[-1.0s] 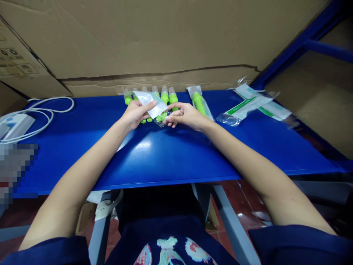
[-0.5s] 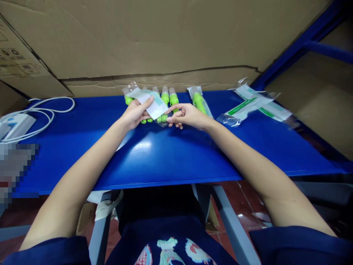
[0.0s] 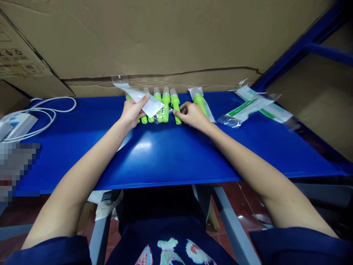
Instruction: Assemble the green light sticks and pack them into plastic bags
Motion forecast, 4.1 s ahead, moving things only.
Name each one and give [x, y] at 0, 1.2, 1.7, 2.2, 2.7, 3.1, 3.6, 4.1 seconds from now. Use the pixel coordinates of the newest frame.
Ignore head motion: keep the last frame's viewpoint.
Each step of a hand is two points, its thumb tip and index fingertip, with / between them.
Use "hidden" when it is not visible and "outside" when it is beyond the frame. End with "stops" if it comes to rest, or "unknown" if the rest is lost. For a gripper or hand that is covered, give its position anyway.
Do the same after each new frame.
clear plastic bag with green and white card: [141, 99] [123, 93] [127, 94] [134, 95] [136, 95] [135, 93] [132, 87] [127, 88]
green light stick with clear cap: [176, 107] [174, 110] [174, 113] [170, 111] [166, 109] [165, 108] [160, 107] [161, 106]
left hand: [150, 93]/[146, 98] [134, 85]/[131, 90] [138, 84]/[135, 93] [147, 89]/[143, 94] [146, 88]/[144, 94] [146, 86]/[143, 91] [145, 88]/[140, 85] [134, 81]/[141, 86]
right hand: [174, 112]/[179, 112] [185, 122]/[179, 115] [184, 124]/[177, 117] [180, 121]/[174, 115] [175, 121]/[170, 113] [174, 119]/[168, 112] [170, 120]/[165, 113] [169, 117]/[168, 111]

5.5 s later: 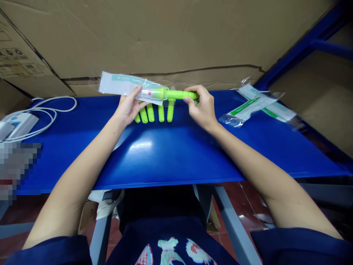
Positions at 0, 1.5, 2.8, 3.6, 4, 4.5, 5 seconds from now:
clear plastic bag with green and white card: [131, 87] [141, 93] [146, 99] [142, 97] [141, 95] [147, 100] [148, 102]
green light stick with clear cap: [168, 94] [159, 96] [153, 99] [149, 97] [148, 96] [153, 101] [154, 102]
left hand: [142, 84]/[139, 85] [158, 90]/[156, 94] [157, 101]/[158, 101] [153, 98]/[154, 99] [150, 96]/[151, 97] [156, 103]/[157, 104] [159, 105]/[159, 107]
right hand: [182, 96]/[184, 92] [173, 104]/[183, 92] [175, 121]/[174, 111] [178, 116]/[180, 105] [181, 120]/[176, 104] [176, 119]/[179, 114] [173, 124]/[178, 116]

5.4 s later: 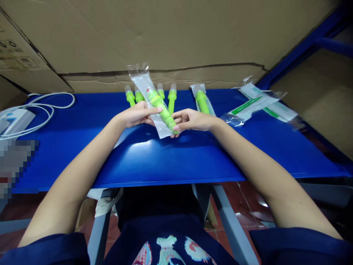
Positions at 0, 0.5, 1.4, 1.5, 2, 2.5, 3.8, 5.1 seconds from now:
clear plastic bag with green and white card: [153, 102] [156, 103] [158, 103] [158, 103] [158, 102] [159, 105] [190, 101] [186, 101]
green light stick with clear cap: [159, 105] [161, 106] [161, 106] [161, 106] [161, 104] [160, 107] [191, 104] [188, 103]
left hand: [164, 110]/[163, 111] [163, 98]/[164, 111] [165, 125]/[161, 117] [167, 125]/[161, 116] [166, 124]/[162, 115] [161, 121]/[160, 110] [174, 124]/[173, 126] [172, 123]/[172, 125]
right hand: [172, 132]/[165, 125] [166, 127]/[163, 126] [162, 126]/[167, 121] [161, 126]/[167, 120] [163, 126]/[168, 120] [163, 123]/[166, 121] [188, 105]/[195, 112] [184, 101]/[182, 92]

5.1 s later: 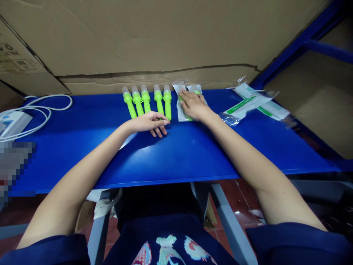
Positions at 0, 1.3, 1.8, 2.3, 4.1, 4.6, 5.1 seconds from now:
clear plastic bag with green and white card: [246, 107] hidden [242, 109] [241, 81] [171, 90] [172, 92] [168, 86]
clear plastic bag with green and white card: [264, 103] [264, 103] [264, 103] [264, 103] [250, 99] [252, 102] [247, 104]
left hand: [169, 123]/[170, 125] [162, 118]/[167, 119] [163, 119]/[167, 120] [163, 116]/[166, 118] [165, 118]/[162, 105] [165, 118]/[163, 107] [164, 114]/[158, 97]

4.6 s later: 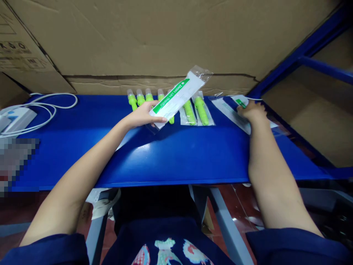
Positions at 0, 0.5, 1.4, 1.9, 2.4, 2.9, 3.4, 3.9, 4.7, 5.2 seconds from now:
green light stick with clear cap: [172, 118] [172, 118] [172, 118] [172, 118] [172, 118] [172, 118] [172, 118] [172, 118] [172, 118] [171, 105]
clear plastic bag with green and white card: [179, 96] [176, 91] [178, 88] [181, 89] [180, 89] [195, 72] [187, 80] [167, 77] [146, 80] [139, 78]
left hand: [169, 121]/[167, 110] [168, 117]/[163, 100] [171, 102]/[166, 103] [170, 115]/[166, 111] [167, 120]/[164, 113] [162, 104]/[161, 109] [155, 104]/[158, 105] [171, 104]/[165, 95] [157, 92]/[146, 85] [152, 87]/[141, 82]
right hand: [239, 106]/[242, 103] [232, 99]/[232, 100] [168, 104]/[176, 111] [172, 102]/[178, 109] [176, 100]/[179, 108] [180, 98]/[186, 99] [182, 99]/[185, 101] [168, 116]/[159, 111] [180, 111]/[173, 109] [172, 117]/[169, 119]

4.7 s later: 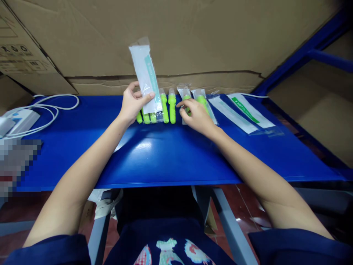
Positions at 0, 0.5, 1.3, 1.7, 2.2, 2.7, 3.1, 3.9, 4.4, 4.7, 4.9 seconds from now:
green light stick with clear cap: [172, 105] [172, 104] [173, 107] [175, 108] [175, 112] [168, 115] [164, 113] [169, 109] [183, 90] [196, 78] [211, 87]
clear plastic bag with green and white card: [146, 79] [140, 78] [145, 80] [137, 78] [118, 75] [122, 78] [124, 80] [127, 81] [125, 83] [132, 86] [138, 87]
left hand: [158, 92]/[146, 85] [153, 87]/[142, 81] [157, 95]/[144, 86] [150, 97]/[139, 90] [139, 90]/[125, 87] unknown
right hand: [182, 110]/[174, 108] [173, 117]/[170, 119] [171, 119]/[170, 118] [177, 111]/[175, 105] [185, 117]/[177, 108] [179, 121]/[173, 111] [171, 124]/[168, 112] [175, 125]/[170, 110] [195, 109]/[182, 100] [181, 113]/[178, 97] [178, 111]/[182, 98]

